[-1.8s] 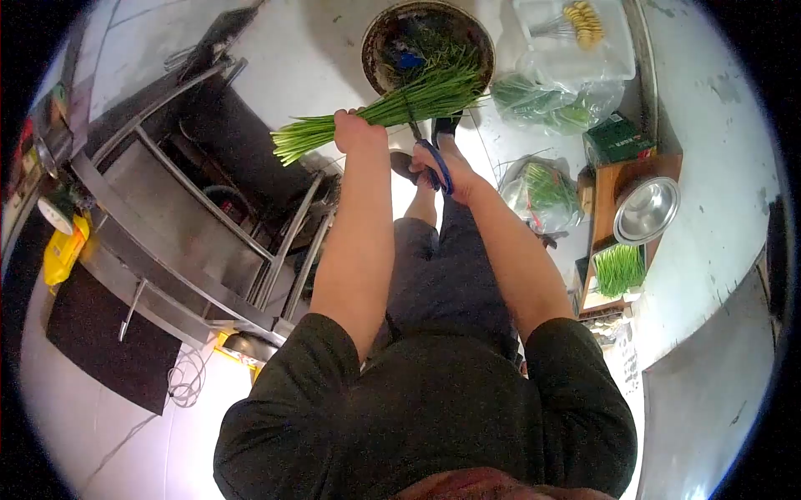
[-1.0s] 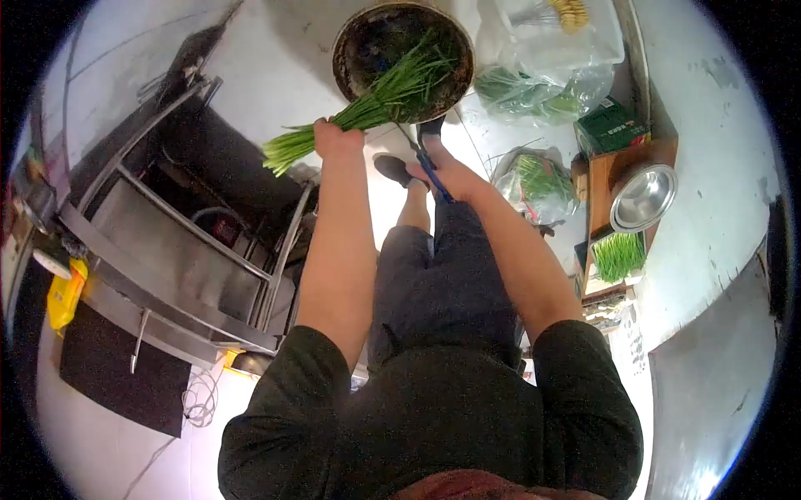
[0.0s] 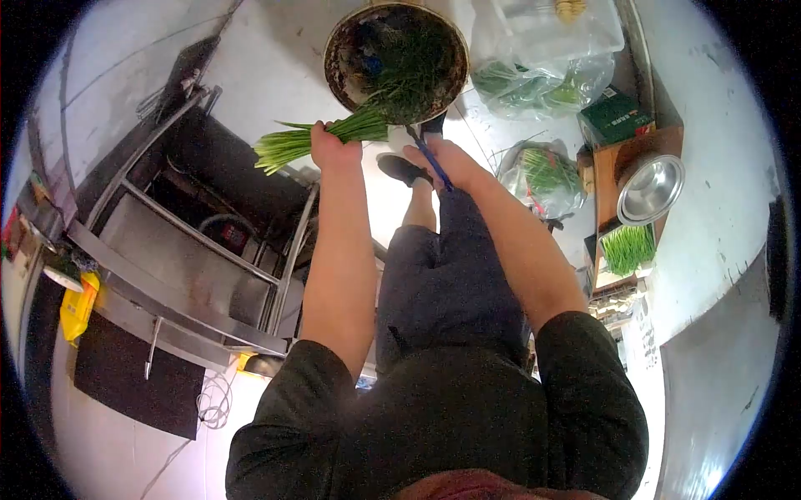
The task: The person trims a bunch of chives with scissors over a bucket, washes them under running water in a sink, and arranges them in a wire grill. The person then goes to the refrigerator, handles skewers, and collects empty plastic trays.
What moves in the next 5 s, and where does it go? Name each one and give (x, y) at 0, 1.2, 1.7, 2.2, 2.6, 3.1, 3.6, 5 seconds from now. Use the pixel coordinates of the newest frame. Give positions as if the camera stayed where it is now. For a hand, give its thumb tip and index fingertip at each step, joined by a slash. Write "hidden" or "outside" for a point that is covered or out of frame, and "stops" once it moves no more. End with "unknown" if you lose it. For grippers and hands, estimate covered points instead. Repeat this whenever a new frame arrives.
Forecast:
bunch of green chives: (323, 137) (226, 257) (318, 413) (338, 420) (253, 403) (170, 354) (159, 331) (138, 325)
blue-handled scissors: (424, 151) (428, 114) (307, 347) (319, 380) stops
steel gooseneck faucet: (153, 346) (153, 346) (153, 346) (153, 346) (153, 346) (145, 343) (147, 370) (147, 370)
left hand: (317, 124)/(328, 118) (247, 250)/(252, 255) (329, 417)/(329, 414) (338, 421)/(338, 420) (252, 405)/(253, 404) (164, 353)/(165, 354) (151, 331)/(151, 330) (167, 329)/(163, 318)
right hand: (406, 153)/(426, 162) (398, 133)/(405, 136) (314, 369)/(299, 357) (314, 400)/(310, 394) (152, 344)/(149, 337) (151, 329)/(152, 325) (145, 323)/(142, 315) (137, 325)/(137, 327)

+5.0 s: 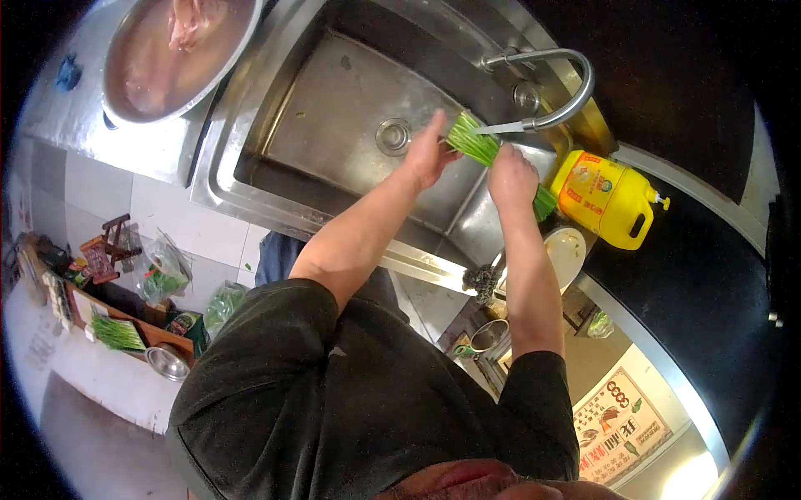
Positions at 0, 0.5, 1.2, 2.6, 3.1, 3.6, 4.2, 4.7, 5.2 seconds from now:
bunch of green chives: (498, 160) (493, 159) (482, 180) (472, 175) (476, 158) (486, 148) (482, 142) (480, 122) (423, 97)
steel gooseneck faucet: (578, 65) (578, 65) (578, 65) (578, 65) (578, 65) (578, 65) (578, 65) (577, 64) (562, 46)
left hand: (445, 121)/(450, 121) (456, 119)/(455, 117) (449, 107)/(448, 112) (483, 117)/(489, 120) (487, 103)/(481, 105) (495, 97)/(485, 97) (507, 122)/(496, 113) (495, 123)/(484, 115) (420, 50)/(414, 52)
right hand: (500, 163)/(505, 157) (487, 169)/(500, 159) (468, 180)/(471, 177) (465, 171)/(451, 168) (460, 172)/(483, 144) (468, 164)/(502, 134) (476, 172)/(491, 135) (566, 76)/(552, 72) (493, 34)/(473, 26)

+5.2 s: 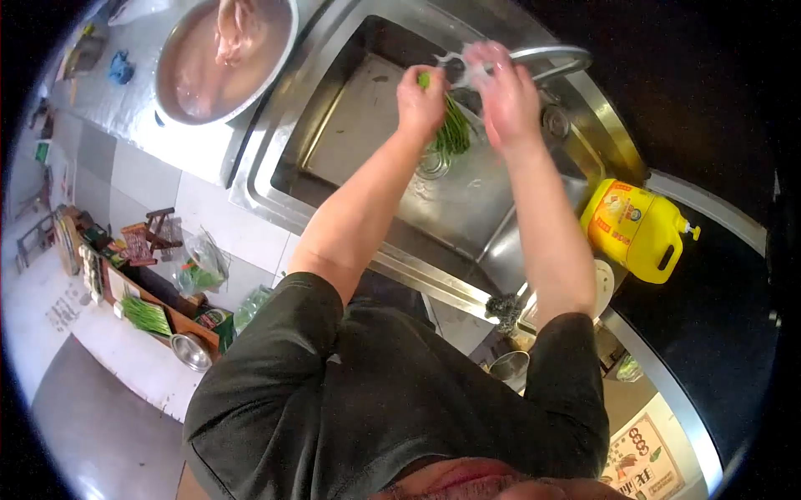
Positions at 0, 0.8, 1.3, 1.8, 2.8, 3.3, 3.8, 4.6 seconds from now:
bunch of green chives: (446, 119) (480, 118) (456, 121) (407, 86) (516, 205) (433, 206) (441, 261) (48, 103)
steel gooseneck faucet: (557, 56) (554, 61) (549, 76) (549, 76) (549, 76) (549, 76) (549, 76) hidden
left hand: (441, 73)/(437, 76) (443, 59)/(447, 65) (438, 67)/(438, 70) (359, 39)/(380, 38) (406, 178)/(403, 162) (201, 313)/(199, 303) (209, 344)/(214, 344) (77, 277)/(81, 281)
right hand: (500, 54)/(485, 48) (583, 89)/(568, 88) (505, 112)/(523, 91) (418, 118)/(435, 81) (529, 226)/(537, 212) (452, 209)/(454, 199) (450, 262)/(459, 257) (46, 110)/(51, 101)

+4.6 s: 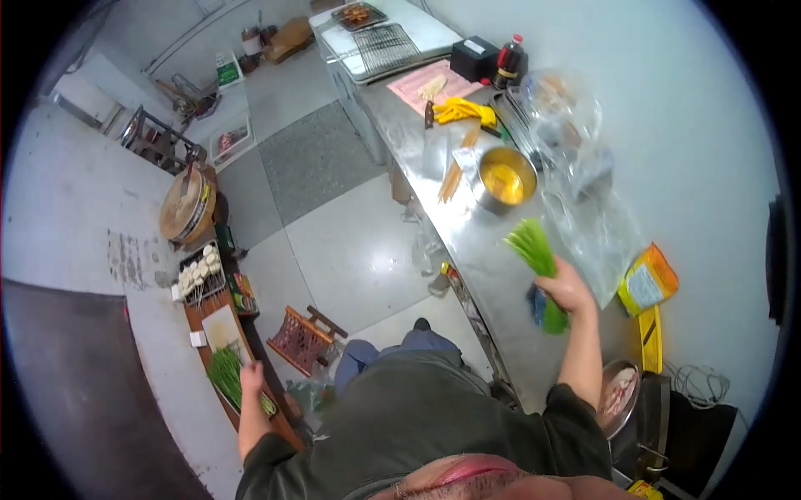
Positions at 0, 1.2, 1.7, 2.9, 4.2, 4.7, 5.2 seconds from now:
bunch of green chives: (543, 272) (351, 41) (304, 87) outside outside outside outside
hinged wire grill basket: (383, 50) (365, 28) (386, 50) stops
left hand: (261, 362)/(260, 368) (322, 60)/(325, 59) (322, 62)/(321, 62) outside outside stops
right hand: (541, 283)/(540, 268) (368, 92)/(373, 93) (308, 118)/(315, 121) (376, 35)/(395, 29) (388, 24)/(392, 23) (387, 28)/(394, 28) (369, 30)/(383, 23)

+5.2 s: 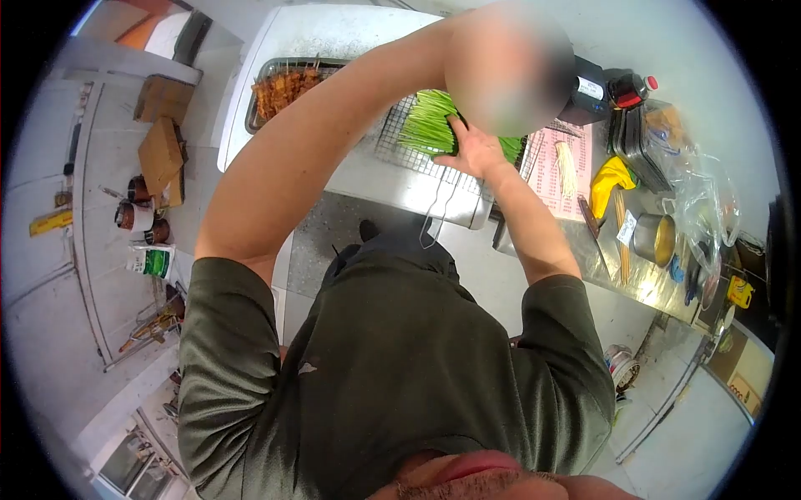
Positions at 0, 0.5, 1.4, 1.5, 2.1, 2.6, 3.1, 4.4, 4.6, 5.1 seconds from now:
hinged wire grill basket: (446, 142) (441, 140) (444, 140) (443, 138) (457, 138) (460, 135) stops
left hand: (539, 67)/(513, 67) (536, 69)/(510, 67) (535, 84)/(523, 79) (534, 80)/(518, 73) (534, 85)/(521, 76) (544, 63)/(519, 63) (544, 61)/(520, 63) stops
right hand: (444, 149)/(451, 113) (445, 149)/(447, 132) (457, 158)/(456, 135) (454, 160)/(457, 129) (441, 145)/(453, 108) (521, 118)/(526, 125) (523, 127)/(522, 131) (525, 120)/(521, 125) (521, 116)/(517, 118) (518, 111)/(517, 112)

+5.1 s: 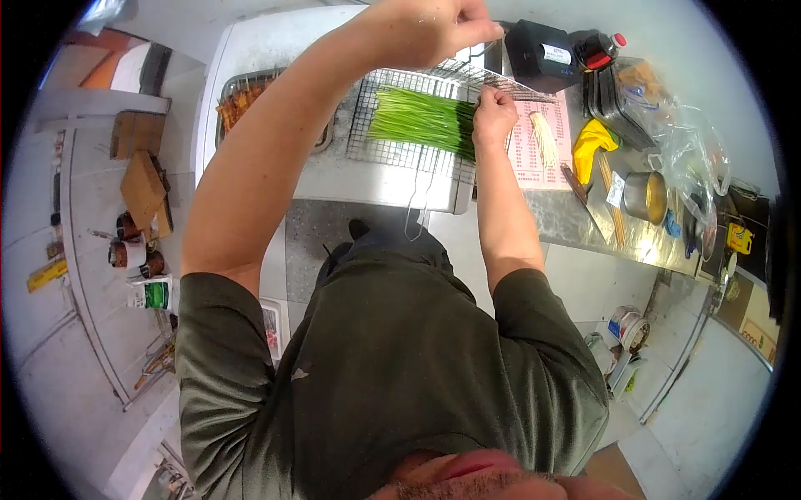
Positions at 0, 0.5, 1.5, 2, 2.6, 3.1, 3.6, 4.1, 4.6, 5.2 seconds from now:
bunch of green chives: (427, 121) (427, 121) (427, 121) (446, 137) (389, 147) (118, 315) (133, 401) (164, 438) (176, 470) (196, 476)
hinged wire grill basket: (423, 122) (419, 124) (422, 128) (434, 138) (373, 173) (121, 332) (139, 397) (168, 434) (181, 465) (204, 470)
left hand: (492, 28)/(468, 37) (492, 25)/(469, 34) (405, 207)/(387, 205) (442, 218)/(439, 221) (403, 267)/(398, 279) (163, 341)/(173, 343) (142, 376)/(145, 374) (156, 409)/(158, 407) (168, 446)/(167, 444) (196, 462)/(193, 460)
right hand: (484, 88)/(483, 90) (486, 97)/(482, 101) (530, 283)/(527, 286) (563, 265)/(561, 268) (600, 210)/(597, 214) (120, 244)/(137, 233) (114, 239)/(117, 238) (110, 314)/(110, 310) (135, 367)/(135, 364) (162, 447)/(162, 446)

